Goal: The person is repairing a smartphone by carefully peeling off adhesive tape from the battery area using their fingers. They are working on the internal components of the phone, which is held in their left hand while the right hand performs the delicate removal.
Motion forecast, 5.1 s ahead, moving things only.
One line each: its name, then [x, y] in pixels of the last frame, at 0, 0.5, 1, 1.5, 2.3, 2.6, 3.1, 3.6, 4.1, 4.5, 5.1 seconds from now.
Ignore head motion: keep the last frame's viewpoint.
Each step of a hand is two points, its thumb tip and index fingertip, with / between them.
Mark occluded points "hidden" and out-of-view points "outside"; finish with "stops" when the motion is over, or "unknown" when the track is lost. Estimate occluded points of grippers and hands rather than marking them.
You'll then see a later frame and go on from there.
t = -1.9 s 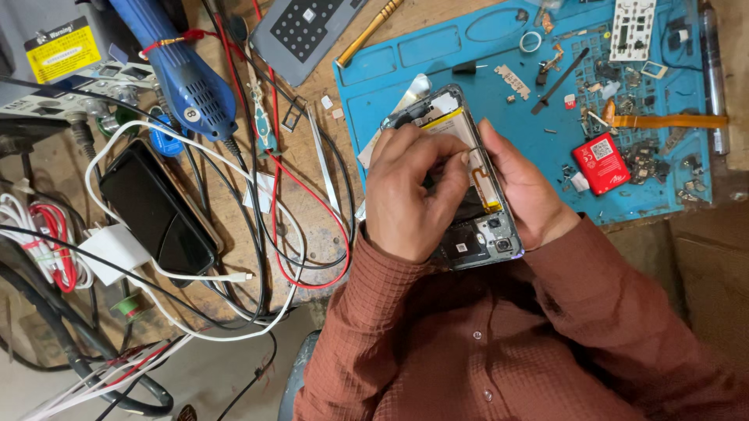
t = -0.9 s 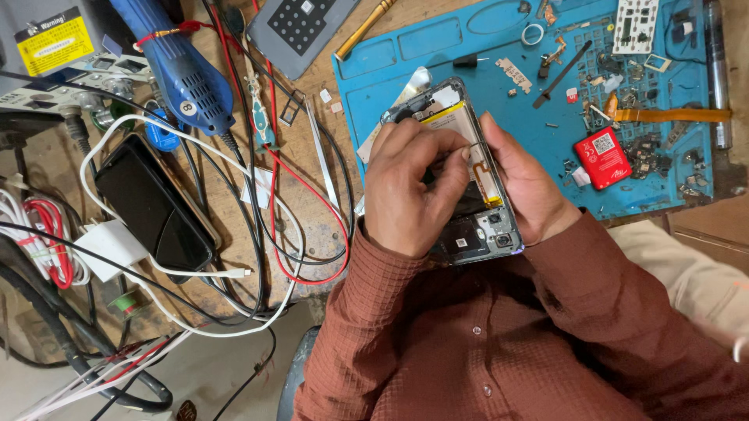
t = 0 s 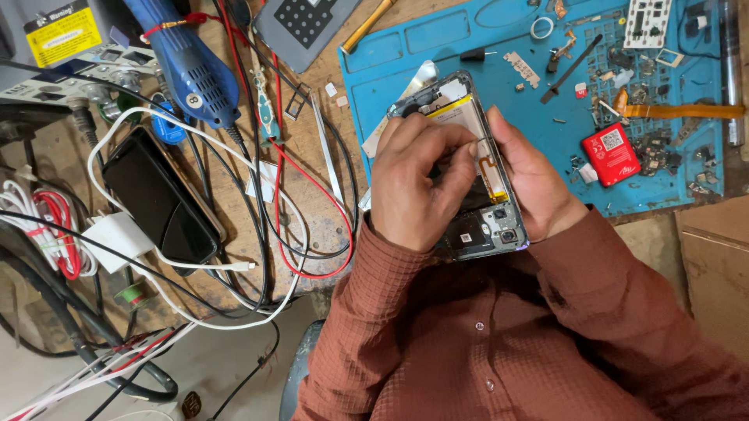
opened smartphone with exposed battery: [459, 167] [460, 167] [460, 165] [463, 163] [500, 153] [487, 154] [500, 170] [486, 161] [477, 156] [476, 161] [479, 164]
left hand: [471, 150]/[468, 141] [472, 157]/[469, 148] [473, 164]/[472, 151] [396, 160]/[397, 147] [469, 258]/[412, 190] [471, 246]/[420, 180] [411, 209]/[395, 179] [461, 193]/[459, 174] [492, 167]/[500, 141] [466, 144]/[466, 124] [484, 157]/[484, 133]
right hand: [498, 109]/[436, 131] [499, 114]/[436, 133] [500, 112]/[435, 140] [513, 105]/[431, 119] [498, 135]/[513, 64] [501, 126]/[500, 70] [560, 90]/[458, 94] [531, 109]/[456, 116] [516, 103]/[458, 117] [515, 109]/[461, 117] [513, 115]/[463, 125]

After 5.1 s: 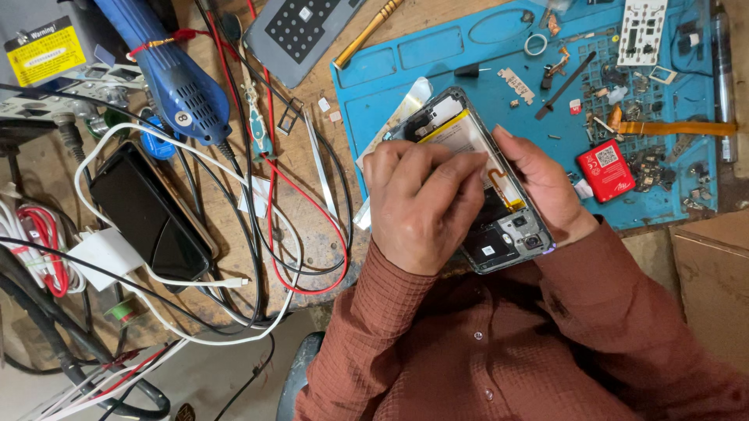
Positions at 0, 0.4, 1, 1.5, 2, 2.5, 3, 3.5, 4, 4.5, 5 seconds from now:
left hand: [478, 177]/[478, 155] [459, 154]/[458, 135] [498, 213]/[505, 192] [501, 214]/[508, 195] [497, 214]/[504, 195] [502, 230]/[511, 210] [511, 224]/[516, 208] [506, 224]/[511, 209] [506, 222]/[511, 206] [504, 227]/[514, 206] [501, 217]/[505, 202]
right hand: [504, 131]/[456, 141] [503, 130]/[449, 140] [504, 128]/[443, 142] [500, 130]/[439, 147] [498, 130]/[437, 147] [503, 129]/[448, 144] [503, 124]/[449, 143] [502, 127]/[431, 140] [503, 120]/[422, 128] stops

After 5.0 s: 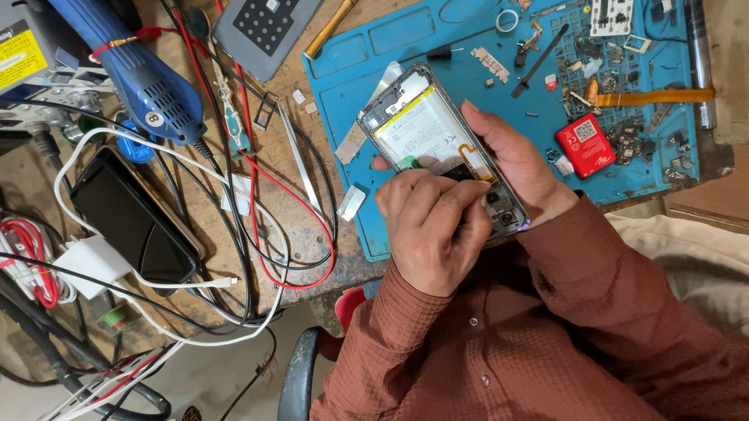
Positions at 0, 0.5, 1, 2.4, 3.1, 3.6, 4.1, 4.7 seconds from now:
left hand: [479, 200]/[480, 185] [483, 205]/[486, 186] [485, 209]/[487, 191] [493, 217]/[489, 180] [489, 203]/[488, 179] [498, 220]/[497, 178] [498, 219]/[494, 190] [474, 222]/[473, 215]
right hand: [468, 103]/[396, 117] [467, 101]/[395, 119] [472, 102]/[397, 117] [475, 94]/[388, 116] [470, 97]/[388, 118] stops

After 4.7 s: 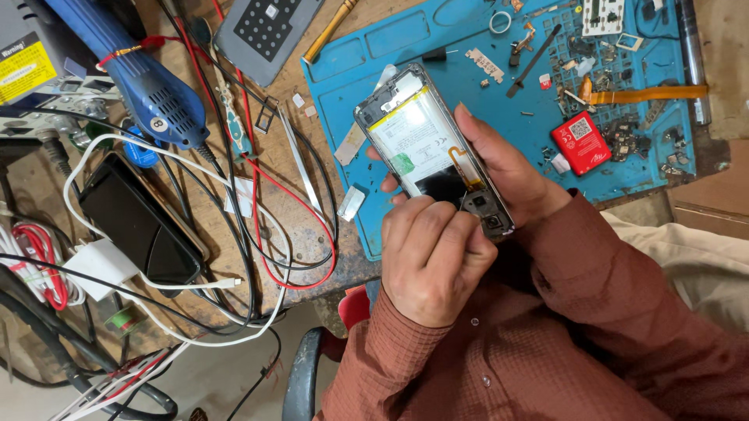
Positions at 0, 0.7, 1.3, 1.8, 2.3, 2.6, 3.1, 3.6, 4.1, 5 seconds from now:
opened smartphone with exposed battery: [433, 158] [435, 154] [439, 149] [437, 151] [436, 153] [441, 156] [438, 147] stops
left hand: [472, 222]/[470, 215] [421, 261]/[412, 257] [503, 211]/[496, 185] [502, 220]/[494, 199] [491, 262]/[483, 252] [324, 216]/[317, 193] [478, 215]/[478, 200] [482, 204]/[484, 186] [477, 204]/[478, 187] [474, 207]/[480, 187]
right hand: [461, 100]/[385, 126] [466, 98]/[387, 119] [477, 95]/[393, 121] [466, 96]/[384, 128] [468, 95]/[385, 120] [473, 97]/[390, 108] [473, 90]/[391, 106] stops

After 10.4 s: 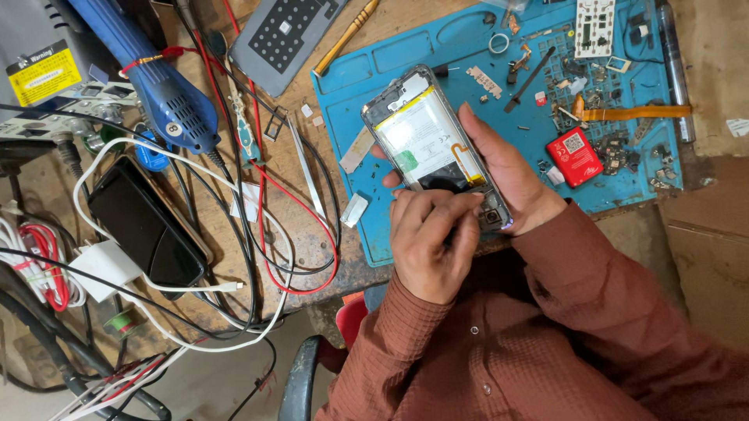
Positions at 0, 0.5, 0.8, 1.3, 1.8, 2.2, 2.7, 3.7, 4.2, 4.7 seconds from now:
left hand: [475, 212]/[479, 197] [474, 223]/[479, 204] [472, 219]/[477, 203] [466, 227]/[480, 193] [490, 232]/[483, 196] [505, 225]/[495, 206] [472, 234]/[468, 215] [302, 223]/[294, 205] [299, 228]/[295, 211] [336, 232]/[330, 224]
right hand: [468, 102]/[390, 120] [467, 103]/[390, 120] [465, 104]/[387, 122] [473, 99]/[390, 122] [466, 101]/[387, 126] [468, 107]/[389, 124] [462, 105]/[383, 132] [479, 98]/[397, 106] stops

